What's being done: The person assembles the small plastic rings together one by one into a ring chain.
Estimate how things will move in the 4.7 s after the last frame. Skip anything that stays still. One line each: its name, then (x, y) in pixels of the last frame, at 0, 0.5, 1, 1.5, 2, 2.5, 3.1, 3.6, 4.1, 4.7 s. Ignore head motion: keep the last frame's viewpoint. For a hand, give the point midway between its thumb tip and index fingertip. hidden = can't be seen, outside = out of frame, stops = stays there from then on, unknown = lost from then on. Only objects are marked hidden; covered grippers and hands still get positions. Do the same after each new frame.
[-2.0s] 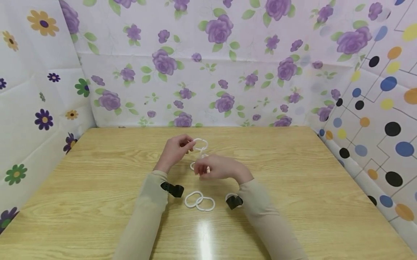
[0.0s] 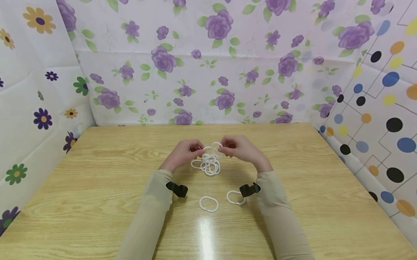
white plastic ring chain: (208, 163) (208, 164) (208, 164) (209, 165) (210, 166) (210, 166) (209, 165) (202, 160) (205, 162) (199, 162)
white plastic ring: (218, 148) (219, 148) (219, 148) (218, 149) (218, 149) (216, 147) (207, 144) (201, 144) stops
white plastic ring: (208, 204) (208, 204) (208, 204) (208, 204) (208, 204) (208, 204) (208, 204) (208, 204) (212, 199) (209, 178)
left hand: (203, 150) (203, 150) (203, 150) (206, 151) (207, 151) (207, 153) (199, 145) (194, 144) stops
right hand: (217, 150) (218, 148) (218, 149) (217, 149) (217, 150) (216, 149) (209, 154) (201, 184) (205, 195) (204, 171)

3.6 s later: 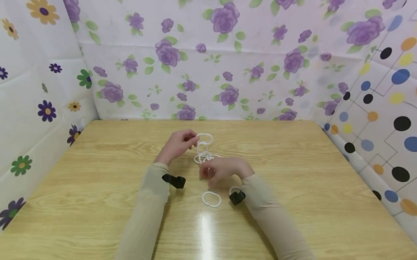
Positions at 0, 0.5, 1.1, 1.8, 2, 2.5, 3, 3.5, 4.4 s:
white plastic ring chain: (205, 155) (208, 157) (202, 157) (211, 161) stops
white plastic ring: (204, 139) (204, 141) (204, 142) (206, 142) (209, 143) (212, 144) (213, 146) (212, 143) (210, 151)
white plastic ring: (211, 199) (215, 194) (212, 173) (219, 139) (221, 138) (222, 139) (219, 139) (217, 136) (212, 144)
left hand: (197, 139) (197, 140) (198, 141) (203, 142) (205, 142) stops
right hand: (204, 179) (207, 190) (207, 166) (217, 133) (219, 132) (220, 133) (218, 134) (217, 136) (212, 149)

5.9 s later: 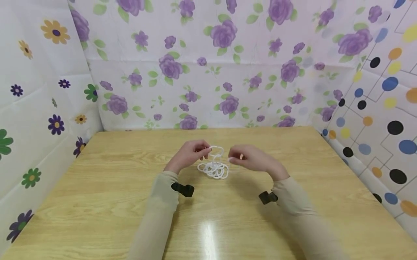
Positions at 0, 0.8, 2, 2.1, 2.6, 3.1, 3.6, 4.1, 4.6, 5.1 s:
white plastic ring chain: (214, 170) (214, 169) (214, 169) (214, 169) (214, 169) (215, 170) (215, 169) (213, 170) (227, 167) (238, 151)
white plastic ring: (216, 162) (216, 164) hidden hidden hidden hidden hidden (203, 154) (195, 148) (204, 143)
white plastic ring: (216, 152) (211, 152) (212, 152) (212, 152) (213, 156) (213, 154) (209, 155) (198, 145) (184, 139) (193, 136)
white plastic ring: (234, 165) (223, 152) (223, 149) (222, 149) (221, 149) (218, 145) (210, 146) (191, 135) (174, 130) (182, 130)
left hand: (209, 151) (210, 150) (211, 152) (211, 153) (211, 155) (212, 148) (207, 142) (193, 129) (176, 124) (182, 125)
right hand: (227, 161) (223, 149) (221, 145) (221, 145) (218, 146) (215, 145) (211, 149) (221, 167) (233, 162) (249, 143)

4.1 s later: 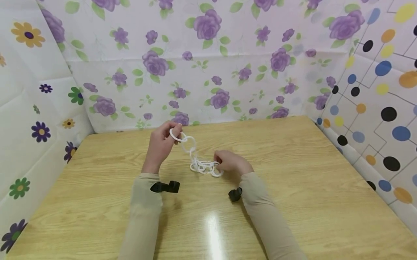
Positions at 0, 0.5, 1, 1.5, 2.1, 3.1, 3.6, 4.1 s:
white plastic ring chain: (205, 167) (219, 163) (229, 147) (223, 152) (209, 162) (219, 158) (227, 157) (227, 157)
white plastic ring: (194, 152) (185, 146) (195, 140) (183, 146) (166, 148) (181, 158) stops
white plastic ring: (188, 144) (174, 138) (183, 134) (174, 136) (159, 138) (170, 153) (166, 158) (168, 158)
white plastic ring: (179, 135) (161, 131) (169, 129) (162, 130) (148, 131) (158, 144) (154, 155) (157, 158)
left hand: (180, 128) (163, 124) (169, 124) (163, 125) (149, 126) (148, 137) (155, 152) (153, 157)
right hand: (214, 164) (226, 158) (241, 138) (223, 143) (235, 158) (256, 147) (265, 153) (268, 154)

